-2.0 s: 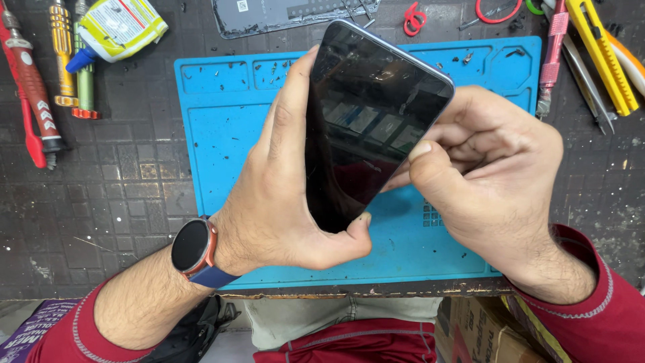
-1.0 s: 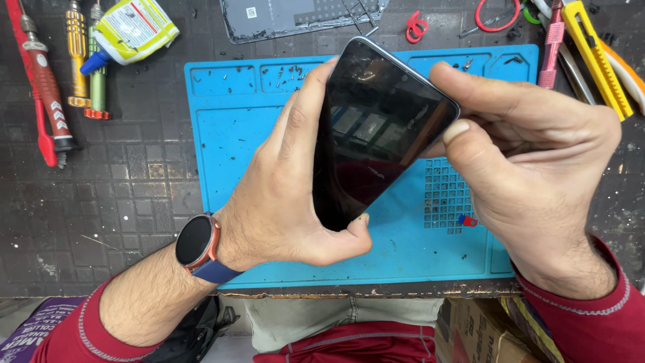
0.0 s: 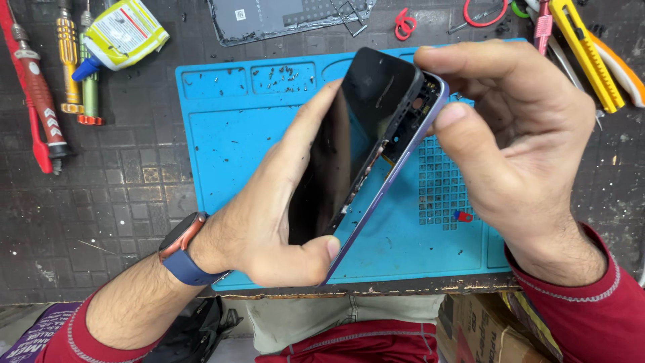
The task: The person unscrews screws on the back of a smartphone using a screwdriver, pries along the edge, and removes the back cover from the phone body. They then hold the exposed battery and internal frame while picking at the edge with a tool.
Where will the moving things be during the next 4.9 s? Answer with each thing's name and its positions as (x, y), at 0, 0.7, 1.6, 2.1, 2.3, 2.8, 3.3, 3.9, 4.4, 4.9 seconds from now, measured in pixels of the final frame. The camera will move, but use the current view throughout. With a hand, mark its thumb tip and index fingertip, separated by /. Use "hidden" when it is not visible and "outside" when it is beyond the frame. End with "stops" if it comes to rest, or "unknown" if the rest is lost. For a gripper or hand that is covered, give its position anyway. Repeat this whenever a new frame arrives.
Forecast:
smartphone body with screen and battery: (348, 156) (311, 140) (300, 125) (265, 114) (252, 117) (287, 131) (318, 129) (335, 129) (334, 131) (337, 134)
purple phone midframe: (383, 171) (372, 174) (377, 168) (436, 102) outside outside outside outside outside outside
left hand: (323, 246)/(330, 85) (284, 158)/(360, 146) (266, 123)/(358, 93) (223, 132)/(332, 58) (210, 130)/(318, 49) (247, 133)/(354, 66) (293, 137)/(368, 79) (349, 151)/(362, 91) (354, 155)/(362, 96) (351, 160)/(364, 109)
right hand: (442, 105)/(441, 60) (427, 91)/(441, 61) (445, 69)/(445, 58) outside outside outside outside (488, 14)/(464, 7) (492, 31)/(469, 12) (395, 124)/(388, 69)

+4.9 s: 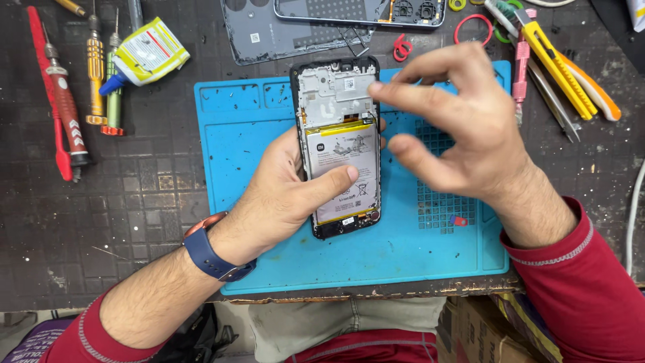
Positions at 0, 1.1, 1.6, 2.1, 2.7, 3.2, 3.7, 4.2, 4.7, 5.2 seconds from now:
thin black antenna cable: hidden (381, 165) (385, 167) (385, 166) (404, 178) (449, 231) (492, 86) (450, 30) (361, 51) (361, 51)
left hand: (352, 171)/(363, 124) (348, 179)/(353, 134) (333, 185)/(357, 136) (335, 188)/(363, 129) (339, 181)/(364, 121) (338, 172)/(361, 116) (339, 176)/(362, 114) (341, 176)/(364, 118) (340, 175)/(363, 117) (346, 161)/(359, 118)
right hand: (392, 138)/(385, 88) (384, 136)/(383, 118) (388, 136)/(383, 110) (395, 127)/(400, 118) (413, 147)/(427, 140) (452, 191)/(483, 211) (536, 72)/(526, 77) (479, 33)/(478, 43) (462, 51)/(469, 14) (510, 38)/(532, 21)

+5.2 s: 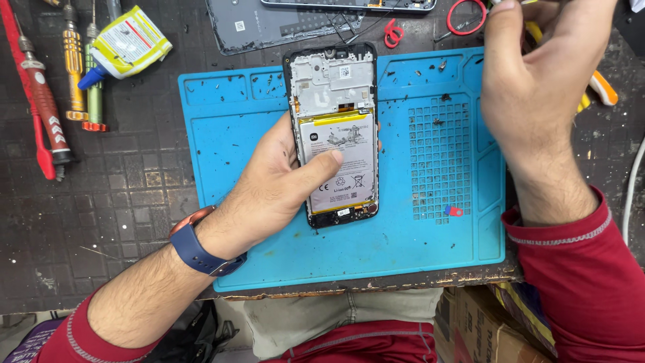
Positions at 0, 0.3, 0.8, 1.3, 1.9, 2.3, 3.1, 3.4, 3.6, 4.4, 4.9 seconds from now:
smartphone body with screen and battery: (334, 135) (335, 134) (335, 135) (335, 137) (340, 139) (341, 138) (343, 142) (351, 142) (355, 144) (362, 151) (338, 170)
metal tweezers: (547, 84) (547, 84) (547, 84) (547, 84) (547, 84) (509, 39) (553, 54) (571, 61) (583, 65) (516, 5) (492, 12)
yellow utility knife: (559, 61) (539, 24) (571, 16) (601, 12) (570, 14) (570, 14) (570, 14) (570, 14) (570, 14) hidden hidden
pink screwdriver: (514, 58) (514, 58) (521, 40) (526, 25) (531, 35) (557, 31) (542, 23) stops
orange and white handled cutters: (602, 87) hidden hidden hidden (558, 30) (577, 28) (560, 15) (560, 15) (560, 15) hidden hidden
left hand: (339, 153)/(351, 108) (342, 146)/(354, 113) (332, 138)/(347, 108) (327, 139)/(351, 114) (317, 147)/(351, 122) (308, 150)/(350, 124) (325, 170)/(360, 124) (321, 184)/(365, 118) (314, 199)/(371, 112) (299, 177)/(378, 118) (285, 131)/(371, 131)
right hand: (505, 22)/(527, 3) (525, 30)/(556, 9) (551, 14)/(555, 15) (580, 3)/(586, 18) (524, 55)/(550, 39) (521, 48)/(533, 34) (595, 27)/(586, 30) (631, 17)/(599, 22) (642, 5)/(586, 16) (563, 6)/(555, 11) (540, 8)/(540, 11)

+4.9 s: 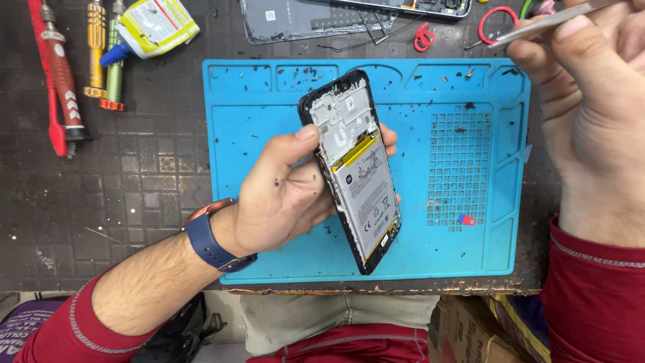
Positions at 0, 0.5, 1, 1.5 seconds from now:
metal tweezers: (549, 23) (526, 23) (519, 40) (560, 62)
left hand: (306, 126)/(389, 134) (307, 130)/(384, 137) (314, 163)/(359, 101) (310, 134)/(386, 111)
right hand: (569, 26)/(568, 29) (569, 29)/(540, 40) (571, 38)/(539, 55) (590, 31)/(554, 57)

